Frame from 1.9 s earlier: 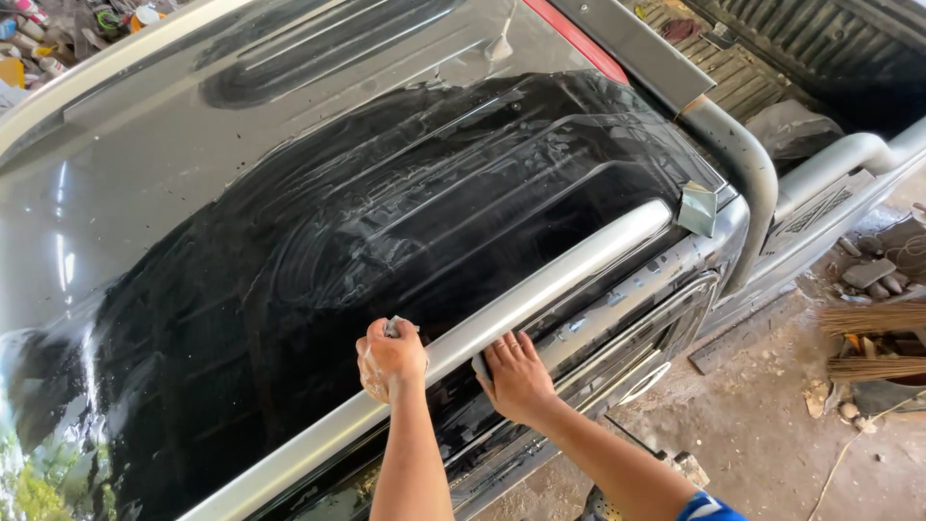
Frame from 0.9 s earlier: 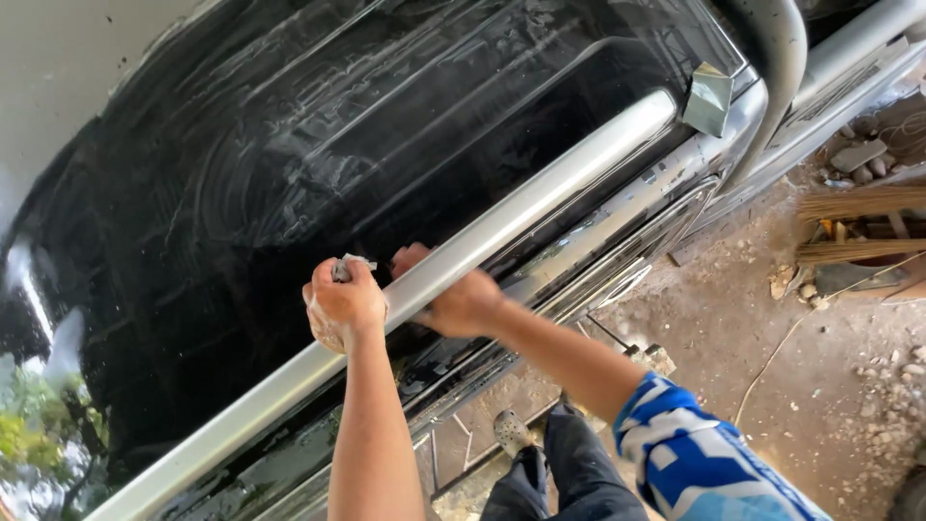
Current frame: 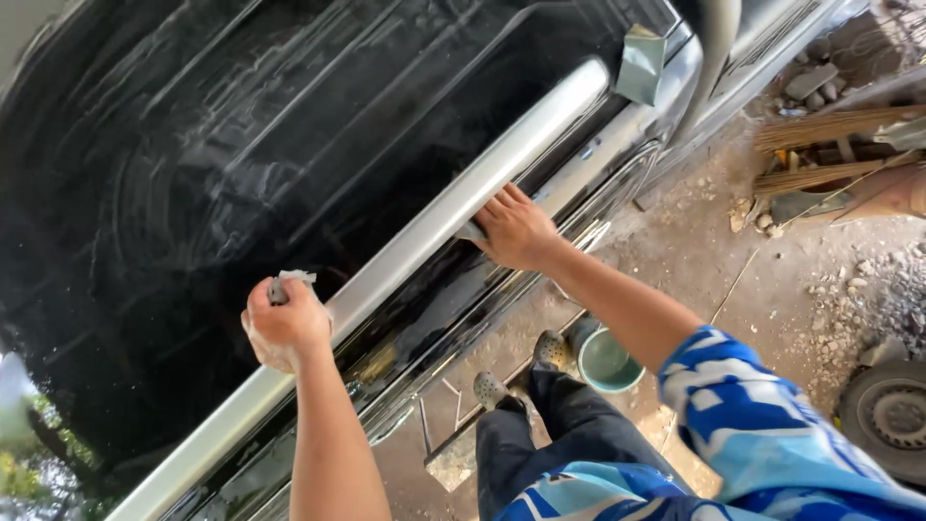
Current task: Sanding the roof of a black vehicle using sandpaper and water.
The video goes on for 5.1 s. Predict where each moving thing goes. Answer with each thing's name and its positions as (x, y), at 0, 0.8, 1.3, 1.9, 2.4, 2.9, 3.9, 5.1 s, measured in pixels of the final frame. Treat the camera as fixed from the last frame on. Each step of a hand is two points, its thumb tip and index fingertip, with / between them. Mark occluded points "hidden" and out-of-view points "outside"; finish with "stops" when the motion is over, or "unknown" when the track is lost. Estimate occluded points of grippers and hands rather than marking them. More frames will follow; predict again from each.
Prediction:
crumpled beige rag: (287, 285) (267, 292) (266, 293) (254, 281) (253, 293) (253, 298) (226, 311) (330, 409)
dark gray sandpaper piece: (470, 230) (459, 233) (403, 197) (361, 210) (392, 199) (333, 261) (541, 291) (650, 377)
left hand: (289, 280)/(272, 282) (268, 287)/(254, 292) (266, 288)/(251, 288) (253, 286)/(235, 282) (245, 296)/(227, 291) (247, 297)/(231, 293) (240, 306)/(190, 312) unknown
right hand: (471, 232)/(470, 184) (446, 257)/(444, 217) (399, 231)/(390, 197) (362, 238)/(356, 194) (392, 225)/(390, 180) (339, 279)/(334, 253) (547, 308)/(537, 291) (653, 388)/(651, 386)

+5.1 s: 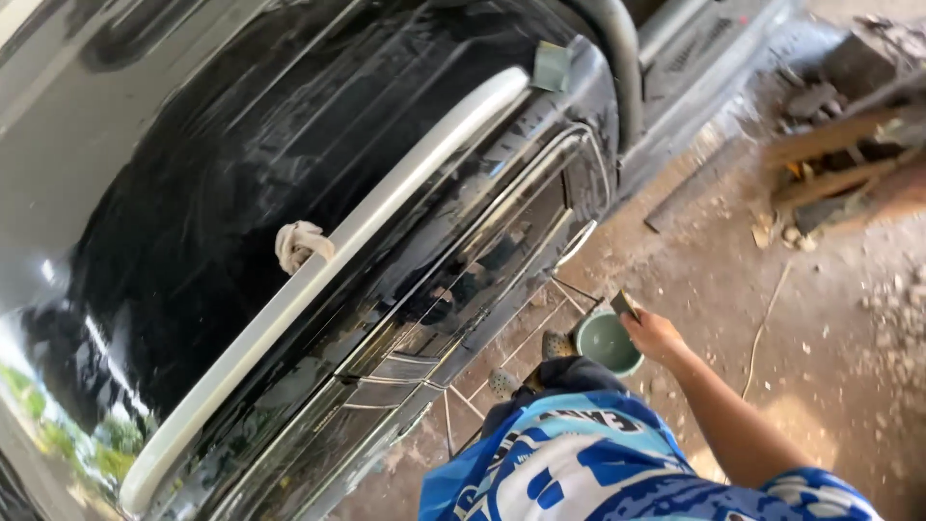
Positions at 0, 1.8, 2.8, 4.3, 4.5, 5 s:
dark gray sandpaper piece: (625, 305) (666, 314) (421, 297) (328, 306) (283, 144) (345, 158)
right hand: (627, 312)/(631, 317) (665, 315)/(672, 335) (495, 176)/(489, 159) (499, 84)/(529, 70) (497, 70)/(536, 60) (497, 80)/(537, 69)

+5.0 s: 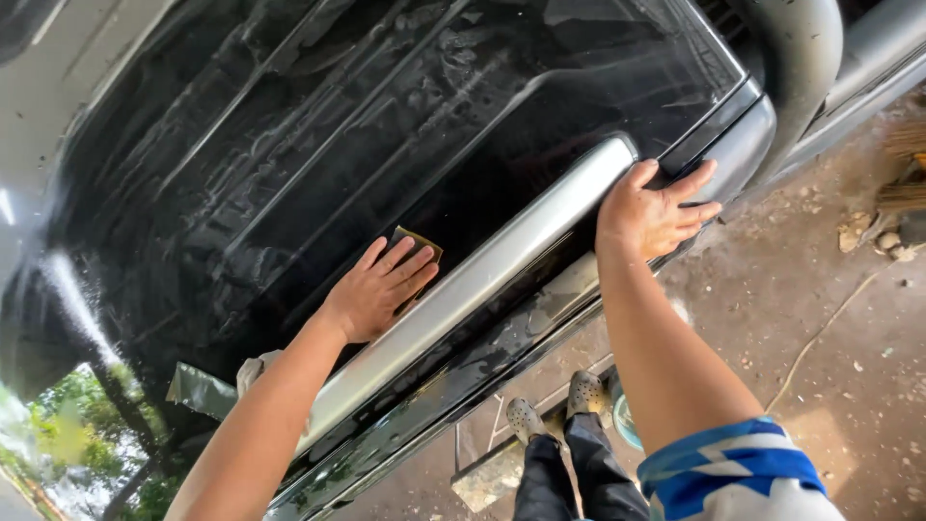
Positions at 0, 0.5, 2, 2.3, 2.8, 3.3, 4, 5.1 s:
dark gray sandpaper piece: (415, 249) (457, 218) (455, 191) (488, 148) (550, 68) (485, 153) hidden (473, 215)
left hand: (415, 311)/(434, 266) (445, 279)/(478, 245) (472, 258)/(485, 208) (541, 184)/(550, 122) (591, 133)/(594, 72) (511, 220)/(524, 168) (546, 191)/(567, 136) (466, 283)/(494, 241)

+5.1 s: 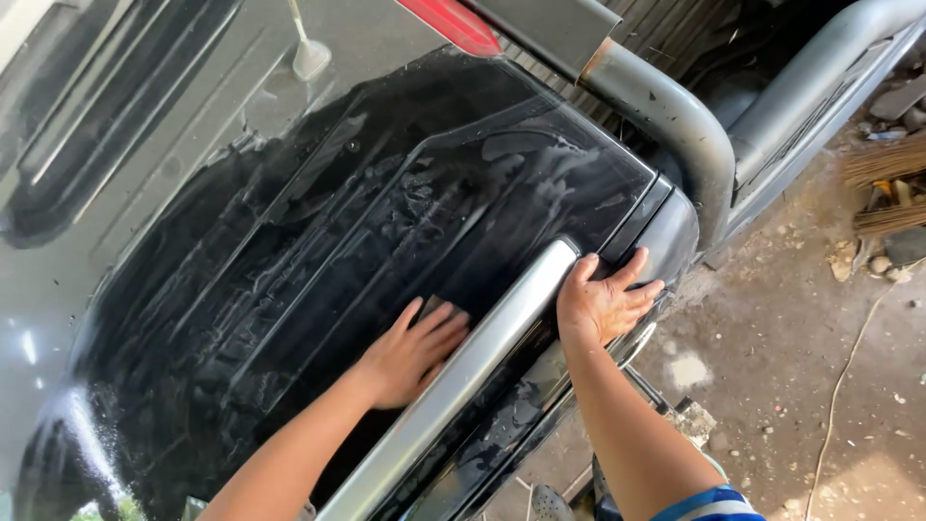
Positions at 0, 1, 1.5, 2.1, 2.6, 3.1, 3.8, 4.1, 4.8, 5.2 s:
dark gray sandpaper piece: (438, 310) (357, 353) (317, 375) (384, 304) (440, 243) (438, 227) (444, 210) hidden hidden hidden
left hand: (439, 374)/(460, 332) (474, 297)/(467, 245) (361, 409)/(349, 367) (353, 387)/(344, 347) (471, 276)/(461, 237) (472, 261)/(462, 225) (488, 239)/(473, 204) (435, 310)/(424, 263) (469, 288)/(461, 244) (455, 294)/(450, 247)
right hand: (592, 256)/(650, 251) (592, 243)/(649, 239) (606, 253)/(659, 248) (620, 250)/(674, 248) (611, 260)/(667, 256) (606, 254)/(666, 249) (610, 253)/(669, 251) (613, 255)/(672, 253) (616, 255)/(674, 255) (611, 252)/(671, 248)

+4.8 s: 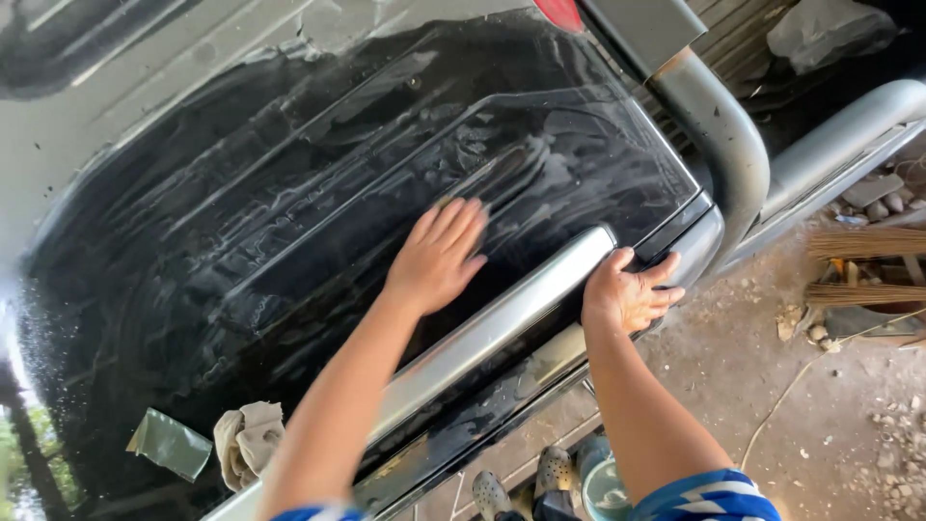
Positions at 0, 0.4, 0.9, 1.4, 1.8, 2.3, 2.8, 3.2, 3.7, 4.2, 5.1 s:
dark gray sandpaper piece: hidden hidden (378, 310) (475, 208) (443, 273) (434, 283) (535, 151) (431, 242) (479, 191) (526, 140) hidden
left hand: (480, 261)/(480, 215) (465, 264)/(468, 217) (403, 341)/(403, 292) (499, 267)/(502, 219) (458, 318)/(456, 268) (445, 329)/(447, 279) (573, 196)/(565, 148) (455, 286)/(453, 238) (589, 227)/(595, 174) (574, 189)/(560, 143) (348, 320)/(336, 295)
right hand: (625, 249)/(681, 257) (620, 246)/(678, 249) (628, 248)/(685, 250) (630, 245)/(686, 248) (648, 248)/(698, 251) (716, 211)/(722, 248) (699, 203)/(723, 251) (696, 195)/(718, 240) (693, 205)/(720, 250) (704, 201)/(735, 244) (712, 198)/(736, 246)

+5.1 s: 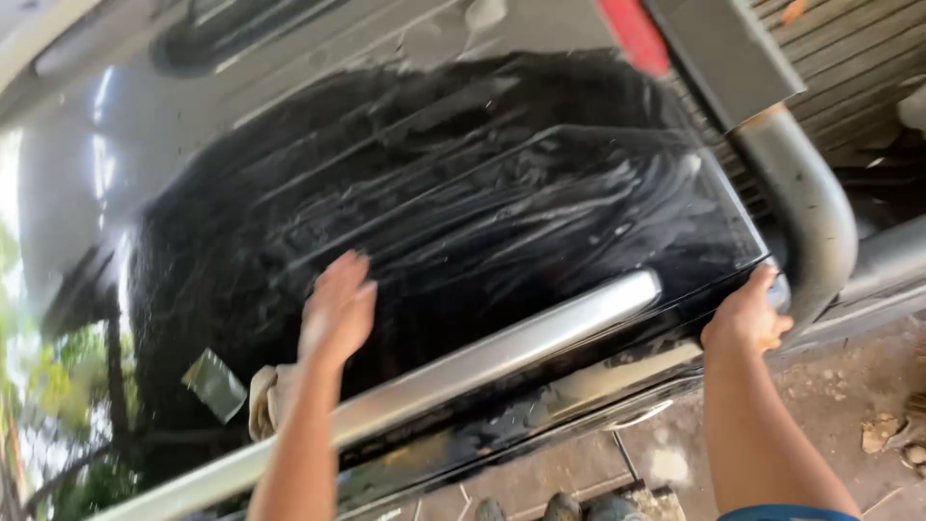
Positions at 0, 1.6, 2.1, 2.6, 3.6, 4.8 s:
crumpled beige rag: (271, 399) (271, 399) hidden hidden (401, 383) (411, 356)
dark gray sandpaper piece: hidden (304, 374) (283, 390) (260, 408) (254, 385) (255, 358)
left hand: (368, 287)/(363, 261) (325, 386)/(295, 369) unknown
right hand: (768, 263)/(782, 321) (454, 279)/(444, 264) unknown

